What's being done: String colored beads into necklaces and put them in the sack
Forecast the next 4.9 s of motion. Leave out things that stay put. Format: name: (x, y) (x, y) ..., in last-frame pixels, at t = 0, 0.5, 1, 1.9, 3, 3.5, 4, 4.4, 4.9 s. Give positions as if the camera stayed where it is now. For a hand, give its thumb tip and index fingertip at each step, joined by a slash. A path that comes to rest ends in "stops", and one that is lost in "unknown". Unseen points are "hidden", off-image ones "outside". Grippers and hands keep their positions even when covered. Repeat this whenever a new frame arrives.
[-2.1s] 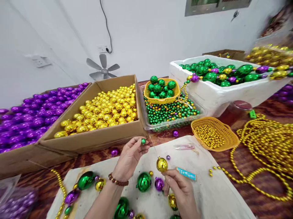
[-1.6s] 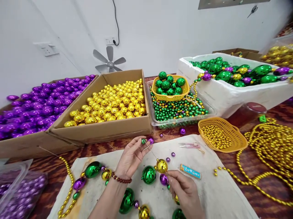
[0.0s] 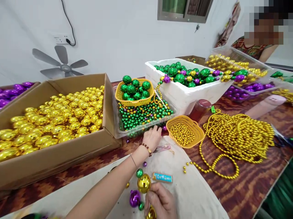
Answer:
long threading needle: (134, 168) (136, 161) (117, 179) (113, 183) hidden hidden hidden (131, 170) (132, 169)
medium gold bead: (144, 183) (143, 178) (130, 192) (120, 188) hidden hidden hidden (140, 183) (138, 178)
small green bead: (140, 173) (138, 166) (122, 181) (113, 175) hidden hidden hidden (134, 172) (132, 167)
medium purple bead: (160, 128) (128, 151) (100, 160) (101, 171) hidden hidden hidden (128, 163) (127, 160)
small gold bead: hidden hidden hidden hidden hidden hidden (132, 126) (115, 146) (118, 150)
left hand: (163, 135)/(164, 132) (127, 150)/(131, 142) (93, 158)/(101, 152) (97, 171)/(104, 157) (144, 118)/(146, 118) (150, 120)/(149, 120) (132, 124)/(136, 123) (113, 144)/(117, 141) (115, 150)/(119, 143)
right hand: (151, 192)/(147, 201) (148, 190)/(144, 197) (134, 207)/(130, 211) (125, 210)/(119, 208) unknown

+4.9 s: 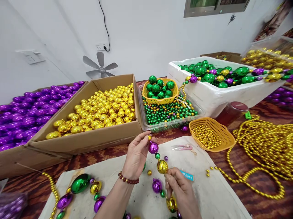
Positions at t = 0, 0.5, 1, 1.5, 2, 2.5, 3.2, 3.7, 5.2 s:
multicolored bead necklace: (126, 215) (126, 215) (126, 215) (126, 215) (126, 215) outside (116, 217) (118, 216) hidden
long threading needle: (158, 157) (160, 151) (175, 143) (188, 132) (182, 136) (260, 116) (193, 130) (185, 122) hidden
medium gold bead: (162, 166) (162, 158) (158, 159) (159, 167) (159, 167) (143, 160) (137, 168) (126, 172) (126, 172)
small green bead: (157, 156) (160, 149) (162, 152) hidden hidden hidden (130, 170) (120, 169) (120, 169)
medium purple bead: (153, 148) (159, 141) (168, 148) (167, 148) (162, 145) (147, 145) (123, 170) (114, 170) hidden
small gold bead: (150, 137) (160, 132) hidden hidden hidden hidden hidden hidden hidden
left hand: (148, 137)/(150, 132) (159, 131)/(162, 130) (176, 139)/(176, 139) (176, 141)/(177, 145) (174, 140)/(173, 143) (154, 144)/(157, 144) (122, 165)/(125, 166) (111, 165)/(114, 165) (159, 86)/(154, 83)
right hand: (168, 173)/(167, 183) (166, 164)/(165, 169) (175, 135)/(174, 139) (184, 133)/(183, 132) (182, 131)/(180, 132) (245, 124)/(245, 128) (192, 135)/(188, 135) (179, 140)/(175, 139) unknown

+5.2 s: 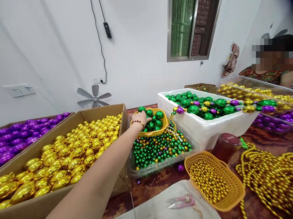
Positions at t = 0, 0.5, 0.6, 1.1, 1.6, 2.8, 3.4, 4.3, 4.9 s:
large green bead: (143, 116) (129, 143) (111, 180) outside outside outside outside outside outside
left hand: (150, 118)/(144, 115) (132, 147)/(133, 132) (106, 180)/(116, 166) outside/(88, 210) outside/(84, 211) outside outside/(95, 211) outside/(99, 211) (115, 218)/outside

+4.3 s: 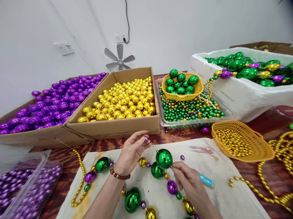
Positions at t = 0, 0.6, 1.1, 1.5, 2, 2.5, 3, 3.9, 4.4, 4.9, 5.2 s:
long threading needle: (161, 156) (162, 150) (163, 139) (163, 137) (161, 139) (169, 141) (159, 141) (156, 150) (155, 150) (161, 142) (173, 148)
large green bead: (164, 159) (158, 150) (159, 154) (160, 156) (160, 158) (163, 157) (168, 157) (169, 163) (169, 163) (168, 159) (170, 163)
small purple bead: (146, 139) (158, 145) hidden hidden hidden hidden hidden hidden hidden hidden hidden
medium gold bead: hidden hidden hidden hidden (148, 101) (147, 142) (151, 141) (143, 132) (142, 132) (163, 145) (175, 156)
left hand: (145, 138)/(148, 133) (160, 138)/(162, 140) (161, 141)/(167, 140) (151, 108)/(153, 106) (151, 106)/(153, 98) (147, 139)/(150, 133) (148, 138)/(150, 134) (139, 131)/(143, 126) (138, 131)/(143, 126) (158, 144)/(161, 136) (177, 124)/(180, 120)
right hand: (175, 168)/(171, 172) (170, 157)/(167, 153) (160, 147)/(157, 151) (164, 146)/(161, 151) (162, 149)/(158, 152) (169, 153)/(163, 153) (169, 159)/(163, 159) (169, 167)/(165, 170) (168, 167)/(164, 171) (169, 161)/(166, 165) (178, 163)/(175, 170)

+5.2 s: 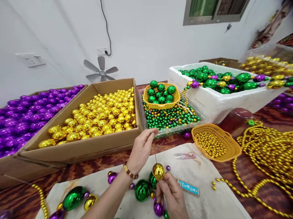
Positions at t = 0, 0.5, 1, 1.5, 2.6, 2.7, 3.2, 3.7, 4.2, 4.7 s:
multicolored bead necklace: (128, 210) (128, 210) (128, 210) (128, 210) (128, 210) (128, 210) (128, 210) (128, 210) (128, 210) outside
long threading needle: (156, 162) (155, 156) (158, 152) (156, 153) (139, 158) (139, 159) (139, 160) (143, 146) (165, 142) (174, 139)
large green bead: (153, 181) (152, 177) (153, 176) (152, 176) (154, 177) (154, 177) (154, 176) (153, 177) (152, 170) (147, 168)
medium gold bead: (158, 171) (158, 168) (160, 165) (159, 166) (148, 171) (148, 172) (147, 172) (149, 163) (158, 159) (152, 160)
small green bead: hidden hidden hidden hidden (128, 145) (128, 145) (127, 146) (144, 153) hidden hidden
left hand: (156, 137)/(159, 132) (156, 130)/(162, 131) (160, 122)/(163, 124) (158, 125)/(159, 124) (126, 144)/(133, 141) (126, 144)/(133, 141) (126, 144)/(132, 143) (143, 151)/(147, 149) (162, 148)/(164, 152) (162, 153)/(162, 157)
right hand: (161, 179)/(159, 188) (162, 176)/(160, 184) (164, 175)/(161, 181) (163, 175)/(159, 181) (156, 181)/(151, 186) (155, 181)/(151, 186) (154, 181)/(150, 186) (151, 168)/(155, 151) (165, 148)/(163, 145) (169, 142)/(169, 144)

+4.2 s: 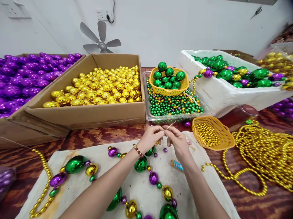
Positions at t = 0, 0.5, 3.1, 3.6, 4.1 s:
multicolored bead necklace: (115, 198) (110, 197) hidden (104, 207) hidden
long threading needle: (168, 127) (180, 125) (170, 156) stops
large green bead: (149, 150) (145, 148) hidden (84, 155) (84, 155)
medium gold bead: (158, 141) (152, 141) hidden (68, 158) hidden
right hand: (167, 131)/(165, 129) (173, 127)/(171, 128) (185, 154)/(184, 156) (99, 145)/(100, 145) (166, 138)/(166, 135)

